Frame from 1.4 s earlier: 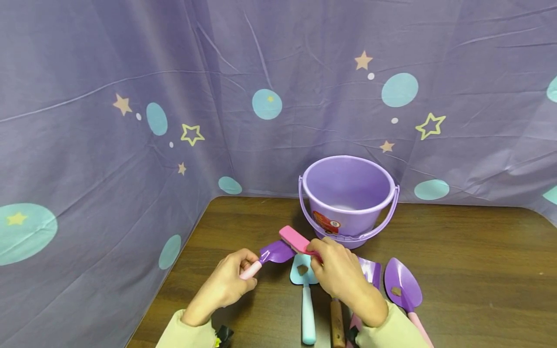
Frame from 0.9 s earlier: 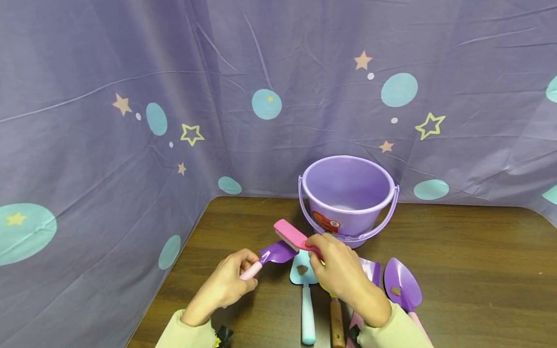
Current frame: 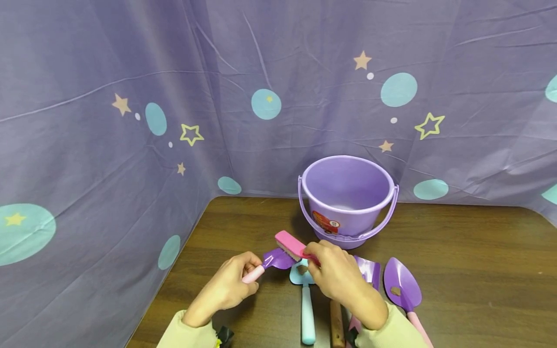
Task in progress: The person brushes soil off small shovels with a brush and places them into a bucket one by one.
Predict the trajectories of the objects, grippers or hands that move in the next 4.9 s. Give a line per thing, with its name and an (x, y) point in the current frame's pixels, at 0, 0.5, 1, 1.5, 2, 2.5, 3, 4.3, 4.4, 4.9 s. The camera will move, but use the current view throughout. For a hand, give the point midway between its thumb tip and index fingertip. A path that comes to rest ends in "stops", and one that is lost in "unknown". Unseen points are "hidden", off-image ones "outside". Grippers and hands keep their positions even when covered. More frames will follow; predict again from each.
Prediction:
pink scrub brush: (299, 249) (307, 247) (289, 246) (283, 252) (294, 247) (303, 242) (303, 243) (309, 256) (311, 257) (324, 264)
small purple shovel with pale pink handle: (263, 267) (262, 267) (261, 264) (257, 262) (256, 262) (252, 259) (246, 254) stops
left hand: (251, 278) (252, 278) (250, 275) (246, 273) (245, 273) (241, 269) (238, 264) stops
right hand: (301, 258) (308, 256) (293, 253) (288, 262) (298, 257) (305, 252) (307, 252) (315, 268) (317, 270) (331, 277)

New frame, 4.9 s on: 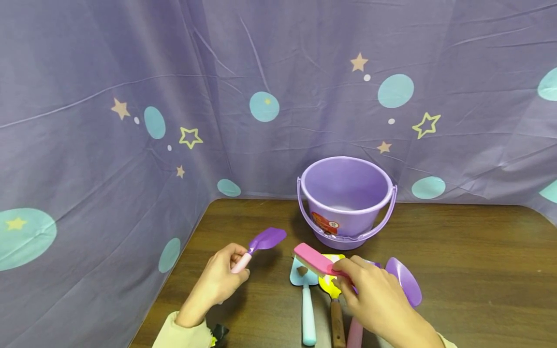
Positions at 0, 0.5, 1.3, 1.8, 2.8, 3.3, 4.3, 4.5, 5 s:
pink scrub brush: (324, 265) (341, 266) (355, 271) stops
small purple shovel with pale pink handle: (249, 253) (249, 251) (245, 240) (256, 219) (302, 188) (319, 181) (345, 189) (349, 191) (350, 198)
left hand: (241, 265) (240, 261) (235, 251) (246, 229) (290, 196) (309, 188) (329, 190) (331, 193) (333, 196)
right hand: (331, 277) (349, 277) (362, 284) stops

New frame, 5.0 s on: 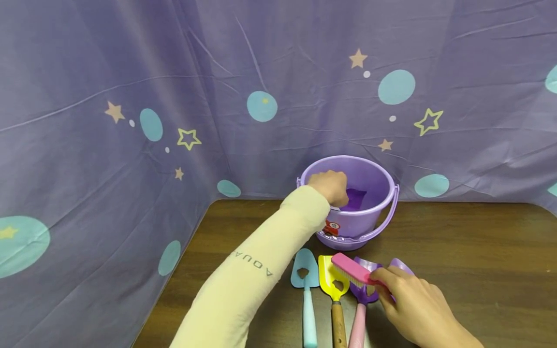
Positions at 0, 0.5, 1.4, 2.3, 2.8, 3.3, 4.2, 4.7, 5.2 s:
small purple shovel with pale pink handle: (351, 198) (354, 205) (353, 208) (326, 204) stops
left hand: (334, 196) (335, 203) (336, 204) (323, 185) (320, 182) (314, 204) (301, 259) (304, 289) (308, 296)

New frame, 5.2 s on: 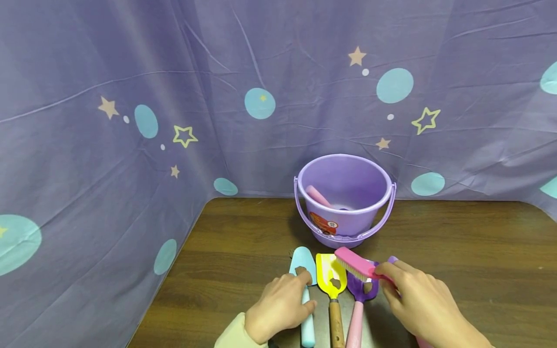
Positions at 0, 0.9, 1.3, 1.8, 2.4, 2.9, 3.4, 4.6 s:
pink scrub brush: (366, 268) (364, 270) (365, 271) (364, 271) (364, 271) (364, 272) (358, 272) (315, 278)
light blue shovel: (305, 294) (306, 294) (303, 293) (299, 290) (291, 284) (288, 282) (290, 286) (280, 285)
left hand: (306, 295) (309, 302) (305, 301) (299, 300) (292, 292) (290, 289) (282, 288) (270, 291)
right hand: (372, 281) (371, 282) (371, 283) (371, 283) (371, 284) (370, 285) (365, 284) (321, 289)

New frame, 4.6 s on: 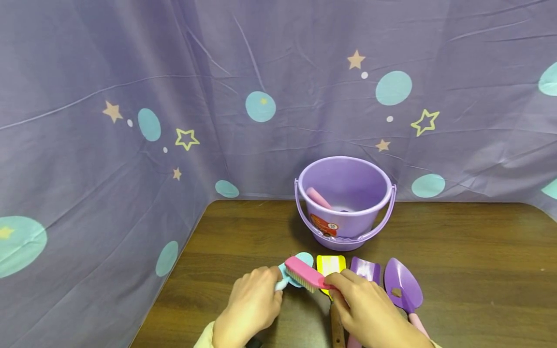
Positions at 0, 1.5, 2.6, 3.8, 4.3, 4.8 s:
pink scrub brush: (315, 278) (316, 275) (311, 278) (309, 281) (320, 271) (328, 259)
right hand: (321, 289) (321, 285) (317, 290) (316, 292) (325, 283) (333, 272)

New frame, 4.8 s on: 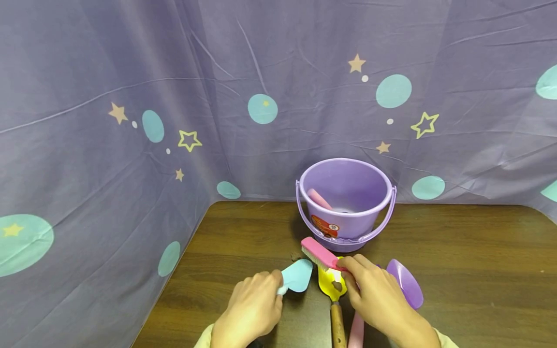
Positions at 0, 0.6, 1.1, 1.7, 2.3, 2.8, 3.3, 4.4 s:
pink scrub brush: (329, 259) (328, 256) (327, 257) (322, 260) (314, 265) (308, 275) (317, 272) (324, 271)
right hand: (334, 272) (334, 268) (334, 271) (328, 275) (321, 279) (315, 292) (321, 287) (325, 285)

